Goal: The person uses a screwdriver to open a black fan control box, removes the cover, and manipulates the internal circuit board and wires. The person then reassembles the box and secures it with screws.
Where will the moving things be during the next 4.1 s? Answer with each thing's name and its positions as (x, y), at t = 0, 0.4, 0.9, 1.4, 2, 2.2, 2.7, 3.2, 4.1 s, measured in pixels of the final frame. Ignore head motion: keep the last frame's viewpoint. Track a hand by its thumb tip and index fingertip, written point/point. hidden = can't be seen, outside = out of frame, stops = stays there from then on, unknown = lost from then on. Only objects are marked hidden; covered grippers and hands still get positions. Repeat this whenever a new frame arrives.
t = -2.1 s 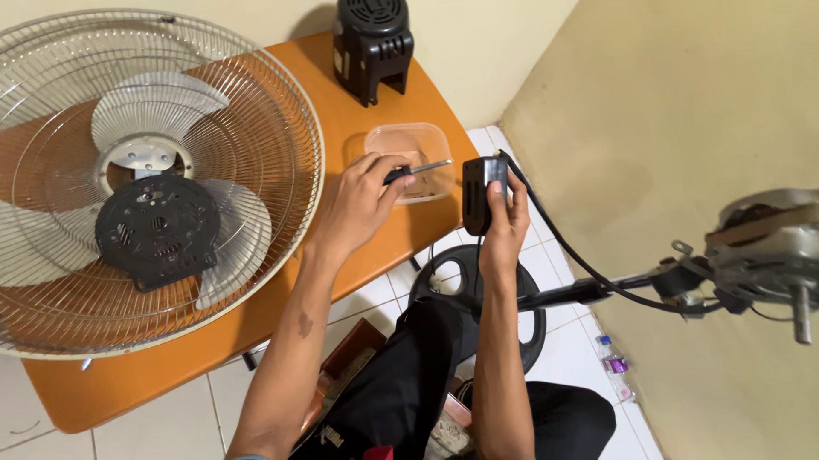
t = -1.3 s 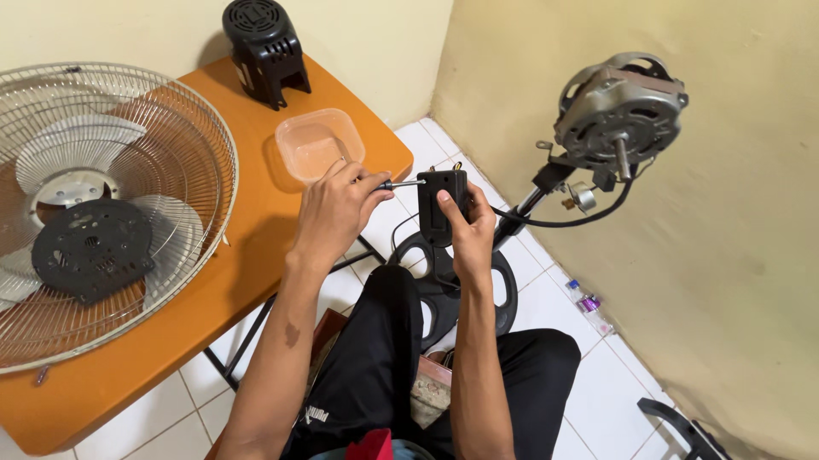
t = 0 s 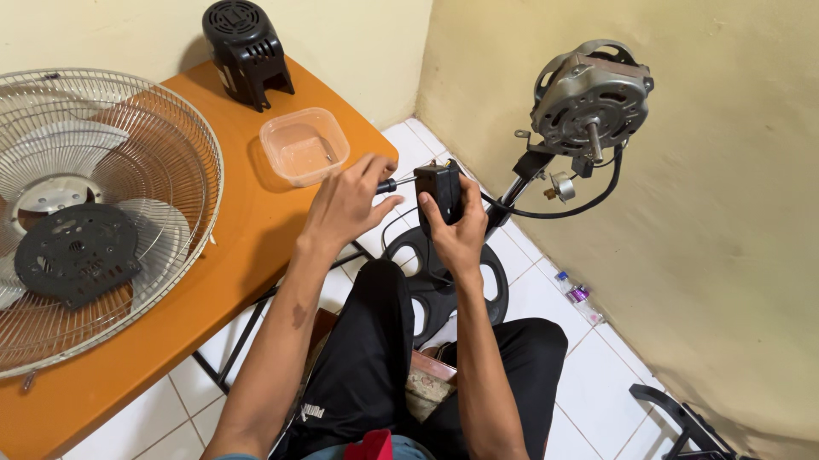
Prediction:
black-handled screwdriver: (390, 184) (391, 175) (395, 179) (397, 183) (395, 181) (397, 179) (395, 175) (386, 178) (371, 180)
left hand: (399, 200)/(389, 172) (397, 184)/(380, 172) (396, 188)/(389, 171) (396, 190)/(387, 174) (403, 197)/(386, 170) (395, 191)/(387, 174) (394, 185)/(382, 171) (388, 188)/(375, 175) (372, 173)/(355, 179)
right hand: (422, 194)/(445, 177) (427, 191)/(449, 172) (430, 193)/(451, 175) (431, 191)/(454, 174) (433, 191)/(457, 171) (433, 189)/(458, 170) (432, 186)/(457, 168) (424, 184)/(449, 164) (406, 186)/(430, 164)

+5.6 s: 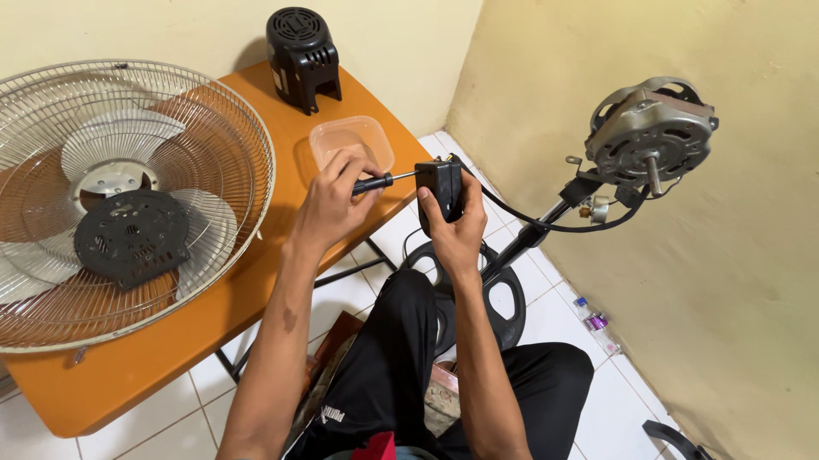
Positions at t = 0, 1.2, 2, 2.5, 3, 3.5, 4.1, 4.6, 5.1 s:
black-handled screwdriver: (385, 180) (338, 153) (338, 144) (341, 145) (342, 149) (344, 148) (344, 148) (328, 152) (332, 157)
black fan control box: (439, 193) (394, 159) (391, 145) (392, 143) (390, 143) (393, 143) (393, 143) (388, 147) (383, 155)
left hand: (381, 186)/(378, 173) (342, 164)/(323, 144) (340, 153)/(324, 140) (346, 152)/(331, 144) (348, 155)/(333, 146) (350, 154)/(336, 142) (352, 155)/(343, 144) (333, 159)/(322, 152) (336, 164)/(326, 157)
right hand: (423, 189)/(447, 171) (376, 158)/(400, 137) (370, 150)/(396, 124) (371, 150)/(397, 121) (371, 150)/(395, 121) (372, 150)/(399, 122) (373, 151)/(400, 120) (374, 158)/(393, 119) (378, 172)/(384, 134)

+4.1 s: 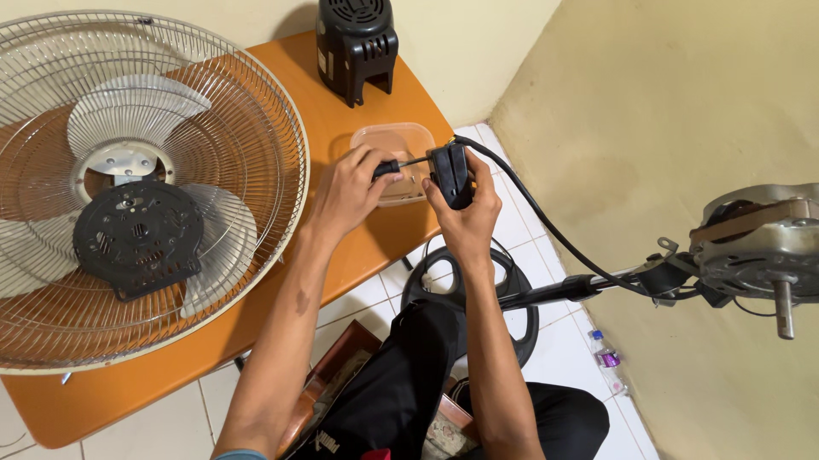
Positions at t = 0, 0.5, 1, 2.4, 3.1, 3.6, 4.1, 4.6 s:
black-handled screwdriver: (393, 166) (373, 167) (376, 172) (408, 174) (402, 175) stops
black fan control box: (450, 175) (443, 176) (434, 182) (461, 186) stops
left hand: (401, 177)/(392, 160) (378, 177)/(366, 164) (380, 181)/(369, 169) (407, 170)/(395, 172) (409, 188)/(387, 165) (410, 189)/(387, 168) (406, 177)/(389, 164) (410, 191)/(388, 167)
right hand: (426, 180)/(463, 149) (425, 185)/(455, 147) (425, 199)/(441, 160) (442, 193)/(472, 162) (437, 190)/(470, 157) stops

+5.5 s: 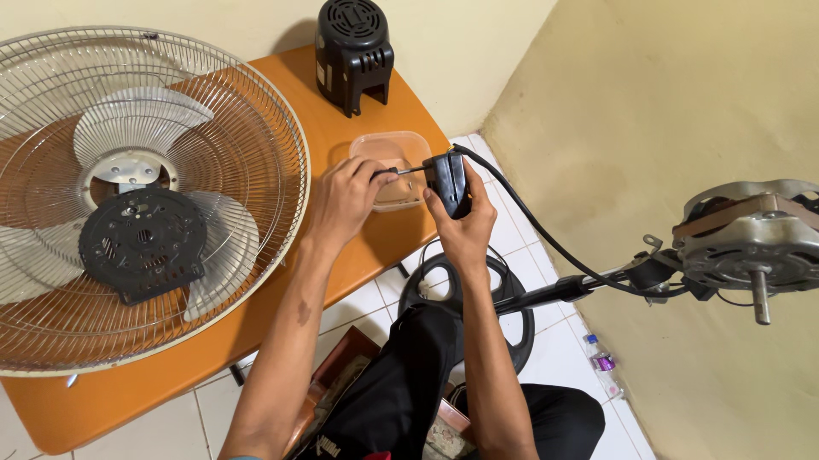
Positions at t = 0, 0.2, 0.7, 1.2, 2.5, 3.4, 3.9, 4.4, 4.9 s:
black-handled screwdriver: (392, 172) (394, 177) (394, 179) (393, 180) (370, 184) (434, 228) (509, 291) (553, 314) (566, 321)
black fan control box: (448, 185) (449, 185) (449, 186) (448, 185) (429, 183) (505, 243) (575, 287) (611, 315) (635, 328)
left hand: (395, 178)/(384, 170) (397, 186)/(382, 169) (398, 187)/(382, 172) (400, 187)/(384, 173) (375, 184)/(362, 186) (441, 240)/(428, 219) (503, 303)/(516, 279) (539, 319)/(566, 306) (554, 328)/(582, 315)
right hand: (427, 190)/(458, 160) (428, 190)/(460, 157) (427, 190)/(458, 159) (427, 191)/(458, 159) (424, 198)/(439, 155) (527, 241)/(511, 220) (603, 301)/(586, 265) (633, 332)/(633, 304) (648, 350)/(658, 321)

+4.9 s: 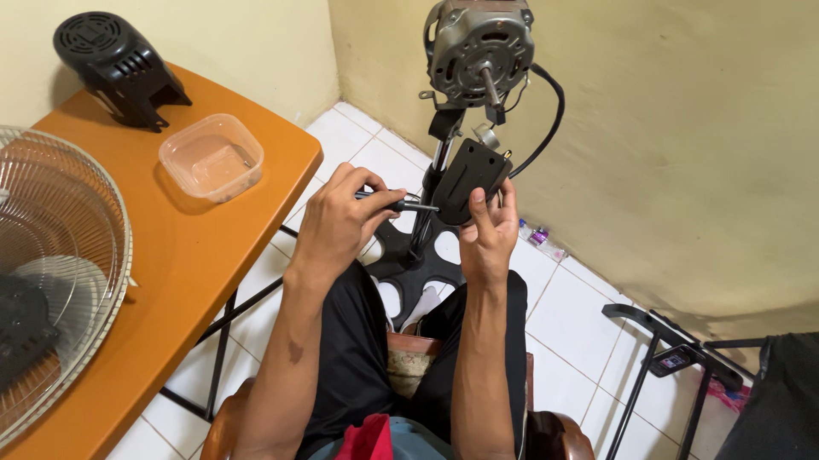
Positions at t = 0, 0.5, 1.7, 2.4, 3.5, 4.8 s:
black-handled screwdriver: (398, 204) (431, 207) (453, 201) (447, 208) stops
black fan control box: (470, 183) (498, 182) (520, 179) (512, 181) stops
left hand: (395, 216)/(405, 191) (430, 219)/(428, 199) (452, 210)/(442, 195) (431, 218)/(437, 199) (453, 218)/(438, 202) (445, 221)/(439, 198)
right hand: (479, 193)/(489, 168) (477, 201)/(517, 166) (496, 193)/(540, 162) (490, 195)/(531, 162) (490, 192)/(525, 165) (490, 191)/(531, 162)

